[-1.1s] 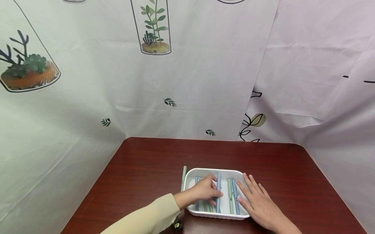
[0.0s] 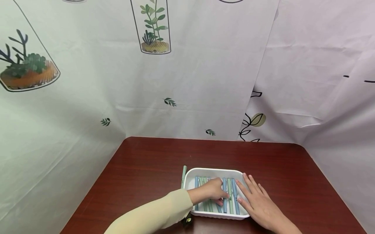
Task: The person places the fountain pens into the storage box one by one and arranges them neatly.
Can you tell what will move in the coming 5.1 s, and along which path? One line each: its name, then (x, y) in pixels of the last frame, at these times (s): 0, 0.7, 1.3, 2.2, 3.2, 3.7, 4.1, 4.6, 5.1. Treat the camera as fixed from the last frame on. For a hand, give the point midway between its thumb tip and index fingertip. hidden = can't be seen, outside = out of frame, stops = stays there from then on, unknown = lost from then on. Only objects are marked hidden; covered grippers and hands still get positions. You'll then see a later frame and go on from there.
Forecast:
green fountain pen: (183, 181) (183, 181) (183, 181) (183, 181) (182, 181) (176, 178) (175, 174) (180, 171) (186, 173)
left hand: (226, 198) (222, 196) (207, 181) (181, 169) (179, 178) (174, 179) (174, 174) (178, 171) (185, 173)

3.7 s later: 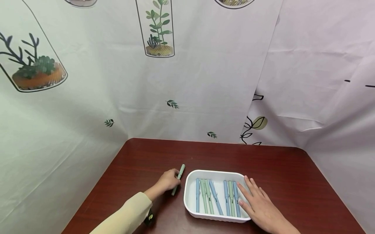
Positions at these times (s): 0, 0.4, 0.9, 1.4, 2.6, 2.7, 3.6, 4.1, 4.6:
green fountain pen: (178, 179) (177, 175) (181, 173) (188, 174) (203, 187) (205, 188) (214, 195) (217, 195) (223, 197)
left hand: (176, 180) (175, 176) (180, 173) (187, 175) (204, 188) (205, 189) (214, 197) (218, 197) (222, 197)

